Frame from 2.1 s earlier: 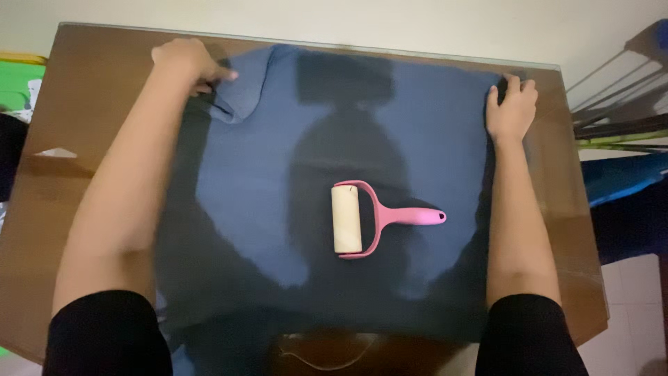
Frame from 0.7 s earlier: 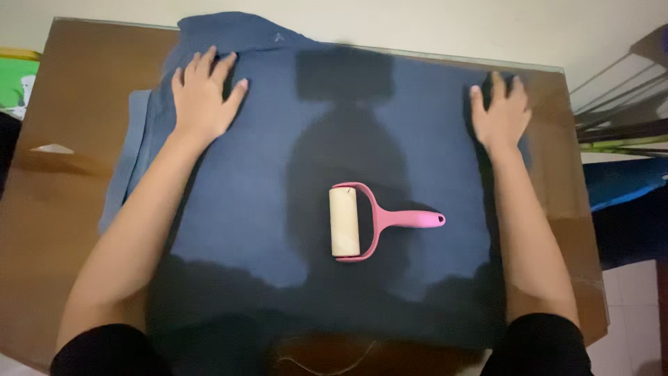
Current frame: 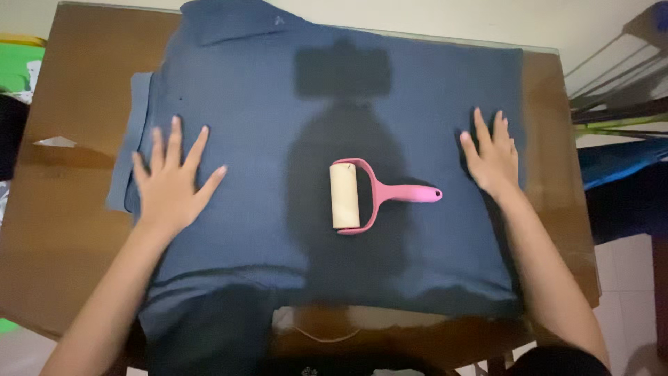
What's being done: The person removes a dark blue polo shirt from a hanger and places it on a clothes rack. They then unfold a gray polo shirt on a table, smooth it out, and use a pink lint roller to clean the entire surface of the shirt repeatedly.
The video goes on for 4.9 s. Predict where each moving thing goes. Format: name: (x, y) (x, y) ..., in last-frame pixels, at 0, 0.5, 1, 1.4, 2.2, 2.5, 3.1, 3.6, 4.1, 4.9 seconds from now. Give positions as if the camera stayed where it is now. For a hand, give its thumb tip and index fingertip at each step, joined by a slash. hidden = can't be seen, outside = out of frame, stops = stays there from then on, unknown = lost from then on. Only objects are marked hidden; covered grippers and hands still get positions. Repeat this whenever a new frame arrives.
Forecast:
pink lint roller: (365, 194) (365, 194) (365, 194) (365, 194) (365, 194) (365, 194) (346, 200) (222, 178) (244, 183) (323, 182)
left hand: (224, 170)/(202, 130) (229, 268)/(230, 249) (240, 295)/(235, 285) (212, 283)/(216, 270) (153, 260)/(122, 270) (163, 236)/(125, 230) (150, 127)/(121, 121) (139, 119)/(120, 131) (204, 145)/(201, 115) (217, 146)/(206, 113)
right hand: (464, 138)/(479, 110) (488, 178)/(526, 137) (494, 233)/(506, 232) (498, 241)/(499, 220) (509, 267)/(532, 256) (480, 227)/(505, 193) (389, 211)/(371, 194) (260, 193)/(233, 172) (295, 187)/(257, 178) (371, 180)/(334, 173)

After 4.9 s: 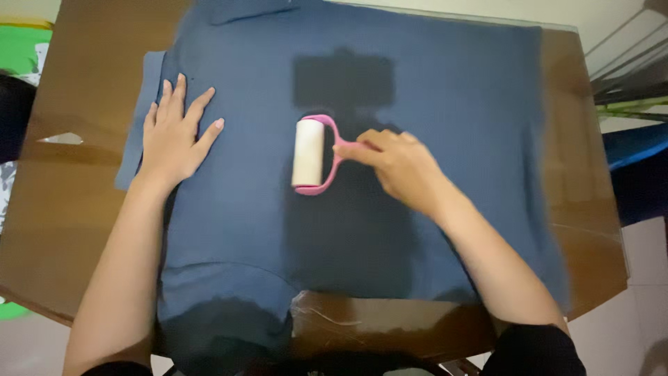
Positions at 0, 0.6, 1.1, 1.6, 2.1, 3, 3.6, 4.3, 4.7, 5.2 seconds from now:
pink lint roller: (328, 154) (447, 148) (334, 142) (380, 147) (234, 79) (202, 45) (268, 73) (239, 87) (208, 88) (319, 101)
left hand: (221, 124)/(211, 91) (217, 119)/(199, 84) (204, 114)/(196, 83) (202, 113)/(192, 80) (199, 116)/(166, 79) (200, 118)/(162, 82) (197, 117)/(162, 80) (144, 94)/(147, 74) (159, 108)/(155, 74) (160, 105)/(163, 79)
right hand: (377, 156)/(339, 148) (497, 150)/(451, 141) (370, 157)/(342, 137) (423, 158)/(390, 140) (276, 102)/(246, 70) (228, 72)/(214, 35) (325, 103)/(288, 68) (298, 91)/(252, 78) (267, 96)/(219, 78) (377, 108)/(331, 90)

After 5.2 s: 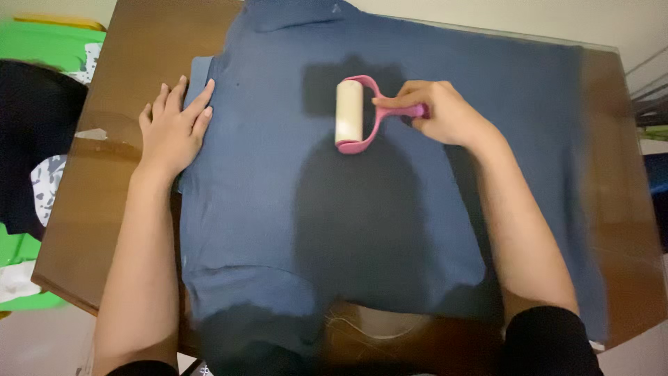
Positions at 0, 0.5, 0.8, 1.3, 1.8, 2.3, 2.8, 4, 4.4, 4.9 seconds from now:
pink lint roller: (367, 112) (242, 108) (260, 121) (290, 152) (310, 160) (394, 162) (384, 174) (333, 76) (362, 111) (351, 57)
left hand: (210, 111)/(214, 86) (207, 113)/(214, 85) (208, 111)/(212, 87) (208, 111)/(212, 87) (207, 109)/(209, 84) (270, 136)/(255, 93) (261, 119)/(249, 96) (291, 94)/(281, 57) (299, 93)/(297, 62) (298, 95)/(296, 62)
right hand: (418, 121)/(374, 102) (293, 128)/(248, 101) (308, 146)/(266, 118) (341, 150)/(289, 143) (362, 162)/(311, 153) (440, 174)/(398, 157) (409, 188)/(386, 167) (340, 95)/(346, 82) (377, 108)/(380, 101) (363, 85)/(368, 67)

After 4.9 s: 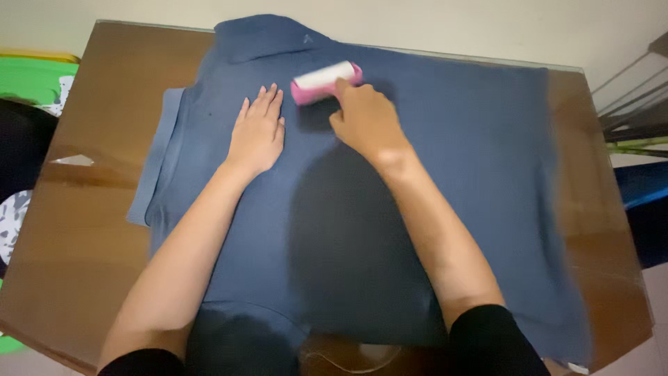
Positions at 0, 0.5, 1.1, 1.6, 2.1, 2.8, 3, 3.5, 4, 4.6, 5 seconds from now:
pink lint roller: (330, 87) (362, 119) (362, 87) (367, 104) (364, 96) (384, 59) (387, 84) (391, 104) (442, 137) (400, 139) (366, 142)
right hand: (342, 112)/(346, 96) (372, 116)/(382, 106) (372, 88)/(378, 85) (378, 104)/(383, 94) (364, 108)/(369, 105) (381, 78)/(393, 67) (394, 94)/(402, 91) (405, 130)/(405, 100) (488, 160)/(462, 134) (452, 149)/(412, 133) (417, 147)/(378, 138)

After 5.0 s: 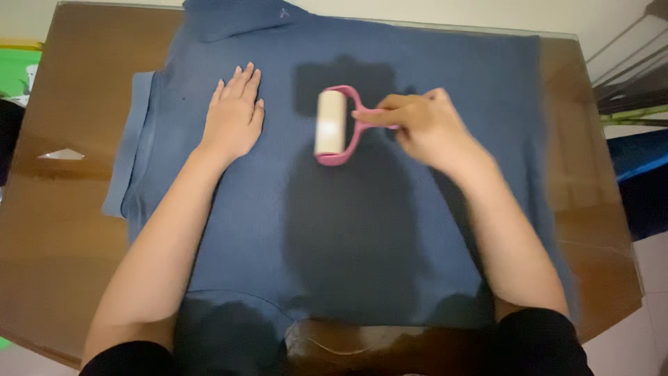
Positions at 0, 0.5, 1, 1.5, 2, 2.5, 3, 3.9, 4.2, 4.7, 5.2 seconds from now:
pink lint roller: (348, 123) (412, 128) (342, 136) (481, 135) (391, 133) (467, 136) (404, 62) (418, 65) (431, 119) (463, 54) (496, 86)
right hand: (400, 127)/(359, 119) (465, 122)/(419, 119) (394, 136)/(347, 128) (528, 123)/(498, 120) (441, 136)/(413, 125) (497, 144)/(488, 124) (409, 89)/(416, 62) (421, 90)/(429, 78) (450, 134)/(454, 124) (465, 82)/(475, 57) (505, 99)/(521, 97)

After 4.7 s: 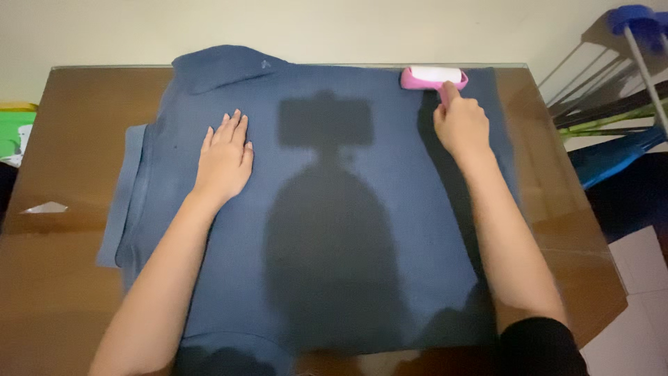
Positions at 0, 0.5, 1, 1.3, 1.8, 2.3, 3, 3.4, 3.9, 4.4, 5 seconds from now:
pink lint roller: (436, 84) (469, 109) (479, 96) (491, 166) (475, 143) (490, 158) (304, 146) (391, 140) (255, 153) (227, 156) (219, 129)
left hand: (248, 145)/(242, 117) (247, 143)/(243, 115) (248, 141)/(243, 114) (246, 142)/(242, 115) (243, 145)/(233, 118) (218, 167)/(202, 138) (211, 167)/(198, 139) (201, 169)/(195, 141) (173, 162)/(169, 135) (165, 168)/(148, 142) (162, 167)/(144, 140)
right hand: (441, 108)/(447, 85) (479, 121)/(494, 118) (484, 118)/(492, 99) (517, 184)/(515, 155) (482, 181)/(490, 142) (530, 161)/(518, 154) (349, 150)/(316, 138) (434, 133)/(400, 126) (299, 154)/(267, 146) (248, 172)/(235, 148) (255, 155)/(226, 125)

